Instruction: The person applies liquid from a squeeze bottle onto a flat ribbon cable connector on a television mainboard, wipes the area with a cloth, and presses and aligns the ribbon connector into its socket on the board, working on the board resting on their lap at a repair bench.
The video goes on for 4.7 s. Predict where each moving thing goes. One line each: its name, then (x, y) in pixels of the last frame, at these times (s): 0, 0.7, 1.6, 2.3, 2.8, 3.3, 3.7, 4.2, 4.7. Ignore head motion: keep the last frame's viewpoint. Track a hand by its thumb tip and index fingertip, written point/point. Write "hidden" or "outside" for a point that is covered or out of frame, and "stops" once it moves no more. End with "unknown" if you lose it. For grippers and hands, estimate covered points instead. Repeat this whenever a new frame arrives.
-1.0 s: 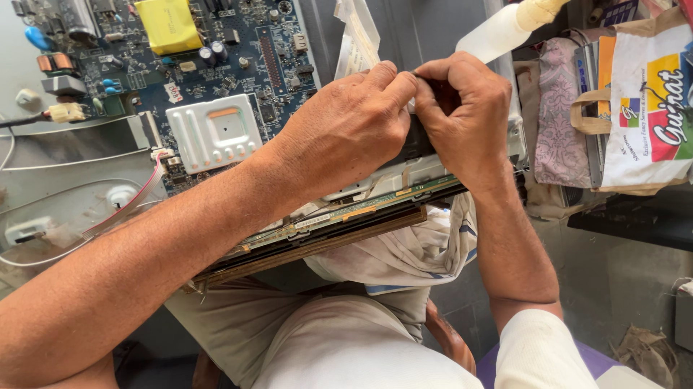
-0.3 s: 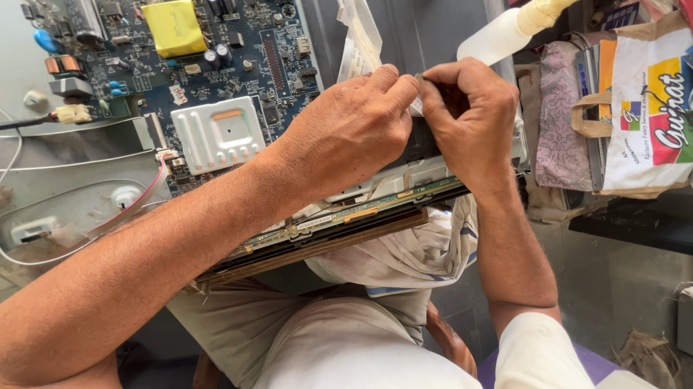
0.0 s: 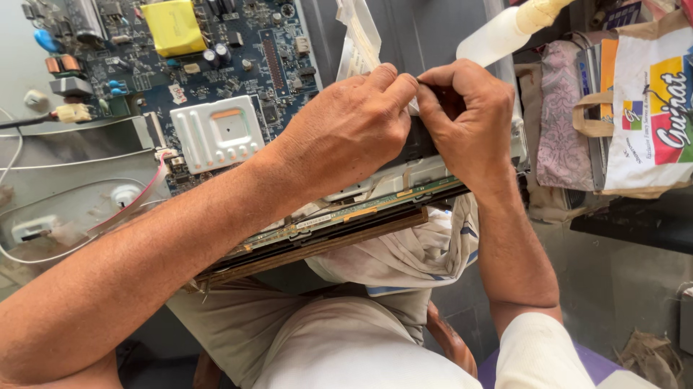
small grey blade: (419, 80) (421, 78) (416, 87) (457, 87) (448, 96) (434, 89) (424, 90) stops
left hand: (381, 125)/(384, 107) (384, 123)/(383, 108) (376, 126)/(378, 111) (372, 121)/(385, 99) (372, 115)/(391, 88) stops
right hand: (421, 81)/(425, 78) (425, 83)/(431, 84) (423, 89)/(429, 88) (451, 96)/(463, 78) (453, 101)/(451, 81) (435, 98)/(438, 91) (428, 95)/(433, 93) stops

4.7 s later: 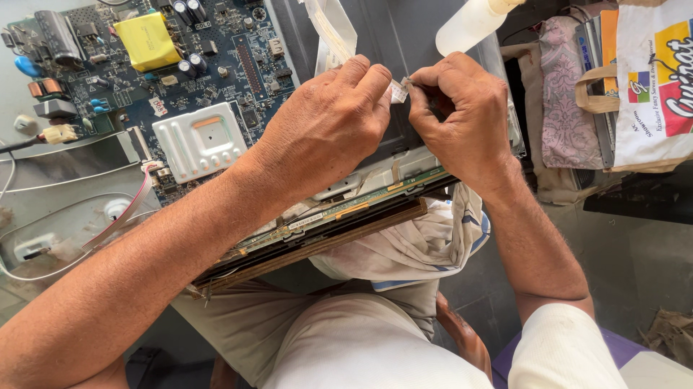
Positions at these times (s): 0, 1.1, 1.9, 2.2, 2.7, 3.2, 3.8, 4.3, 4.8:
small grey blade: (406, 82) (406, 80) (404, 79) (404, 81) (405, 77) (401, 72) stops
right hand: (415, 91)/(413, 82) (413, 86)/(415, 81) (412, 86)/(412, 79) (413, 87)/(412, 79) (411, 84)/(412, 77) (407, 81)/(408, 74) stops

